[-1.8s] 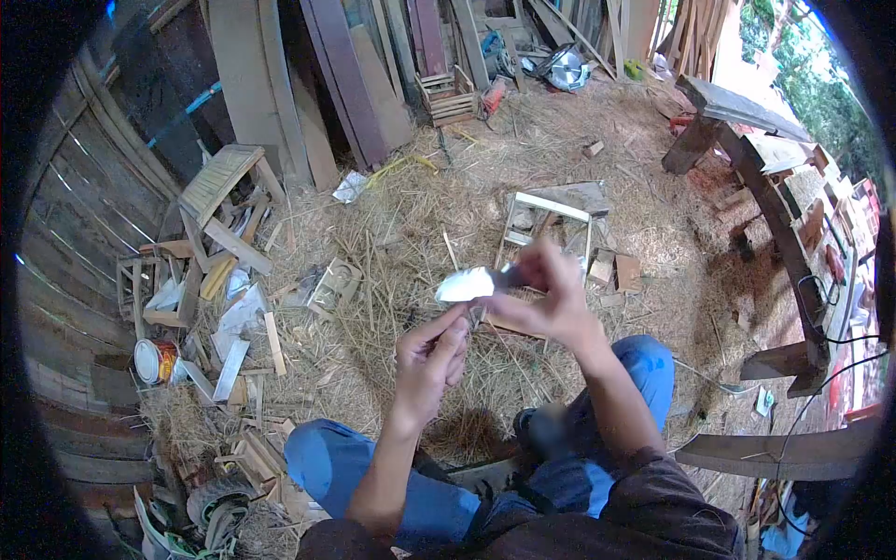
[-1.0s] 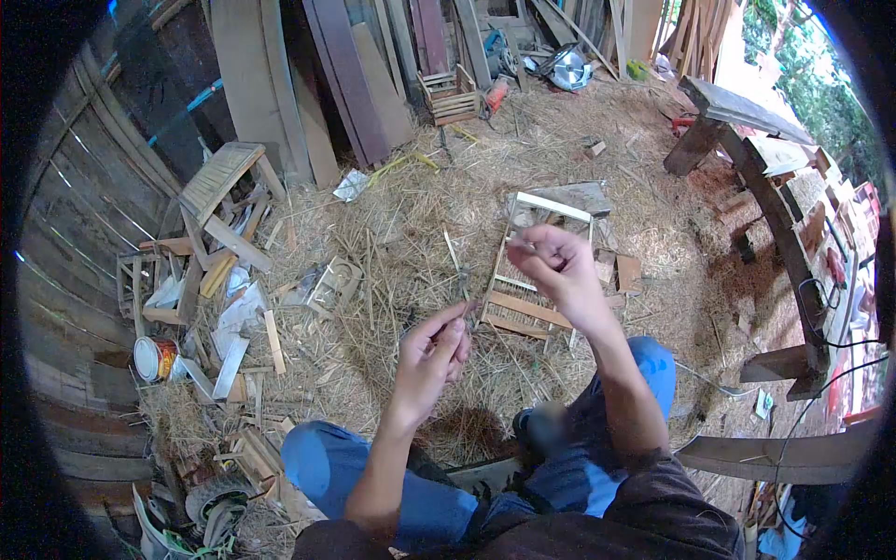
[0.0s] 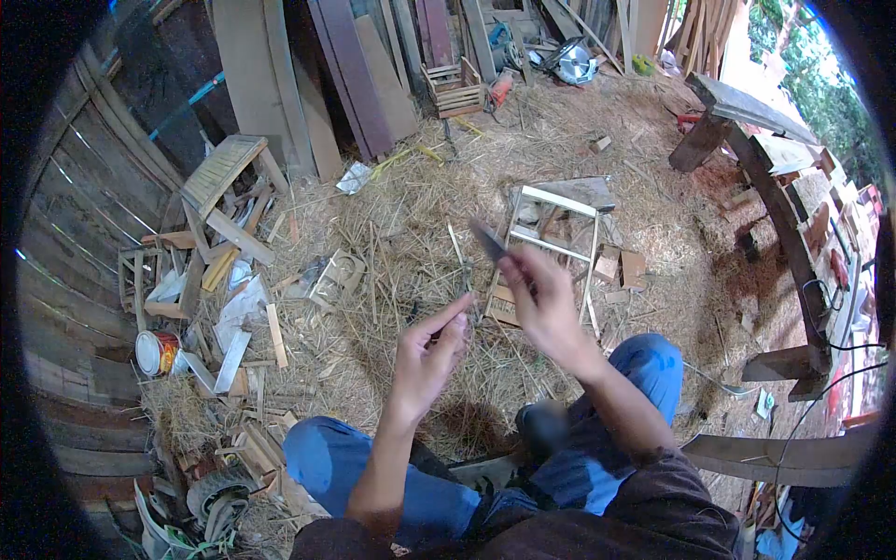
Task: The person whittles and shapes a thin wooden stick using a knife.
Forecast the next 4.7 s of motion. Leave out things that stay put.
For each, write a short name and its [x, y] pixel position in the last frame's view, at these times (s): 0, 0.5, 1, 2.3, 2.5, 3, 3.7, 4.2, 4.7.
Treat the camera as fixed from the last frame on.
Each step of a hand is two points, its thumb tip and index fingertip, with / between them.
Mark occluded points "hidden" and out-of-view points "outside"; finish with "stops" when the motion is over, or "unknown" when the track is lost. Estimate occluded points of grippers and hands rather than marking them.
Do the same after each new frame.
small knife with dark blade: [501, 256] [511, 242] [496, 259] [483, 265] [515, 236] [498, 247] [507, 240] [504, 243] [497, 262]
left hand: [464, 319]/[470, 298] [456, 326]/[458, 299] [455, 321]/[455, 291] [455, 317]/[458, 299] [459, 316]/[464, 296] [449, 311]/[449, 295] [450, 323]/[452, 305] [458, 324]/[460, 306] [465, 315]/[465, 302]
right hand: [505, 268]/[508, 264] [519, 250]/[522, 249] [501, 270]/[503, 267] [505, 272]/[499, 267] [526, 254]/[522, 250] [509, 261]/[501, 254] [517, 246]/[523, 251] [508, 253]/[517, 261] [521, 267]/[512, 265]

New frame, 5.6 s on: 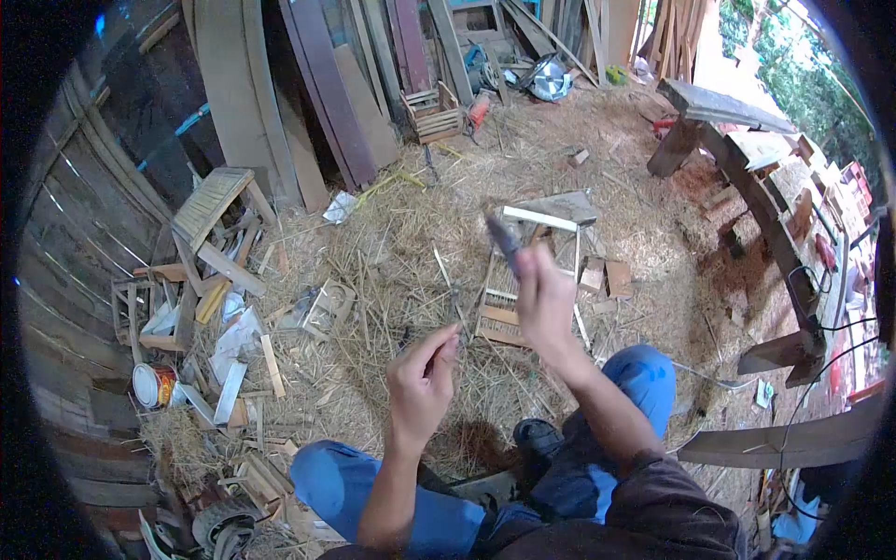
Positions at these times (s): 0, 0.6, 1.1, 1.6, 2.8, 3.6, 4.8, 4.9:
small knife with dark blade: [511, 252] [532, 255] [538, 256] [498, 296] [491, 263] [472, 293] [498, 257] [468, 292]
thin wooden stick: [468, 314] [488, 317] [483, 313] [477, 319] [466, 312] [460, 317] stops
left hand: [452, 342]/[453, 325] [470, 343]/[475, 324] [465, 342]/[466, 324] [469, 342]/[466, 324] [453, 345]/[460, 327] [456, 333]/[457, 320] [452, 341]/[452, 332] [450, 340]/[454, 329]
right hand: [524, 254]/[525, 270] [536, 276]/[537, 262] [544, 268]/[547, 270] [526, 297]/[520, 291] [494, 280]/[492, 275] [483, 299]/[483, 296] [497, 269]/[500, 266] [479, 303]/[481, 299]

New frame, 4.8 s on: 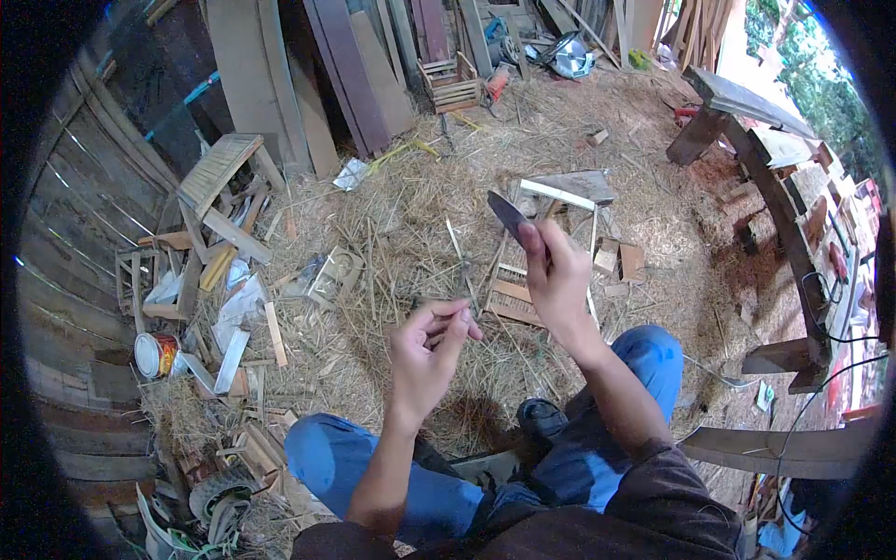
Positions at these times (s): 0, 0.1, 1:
small knife with dark blade: [519, 227] [486, 263] [519, 221]
right hand: [519, 240]/[522, 237] [497, 275]/[499, 271] [521, 234]/[527, 236]

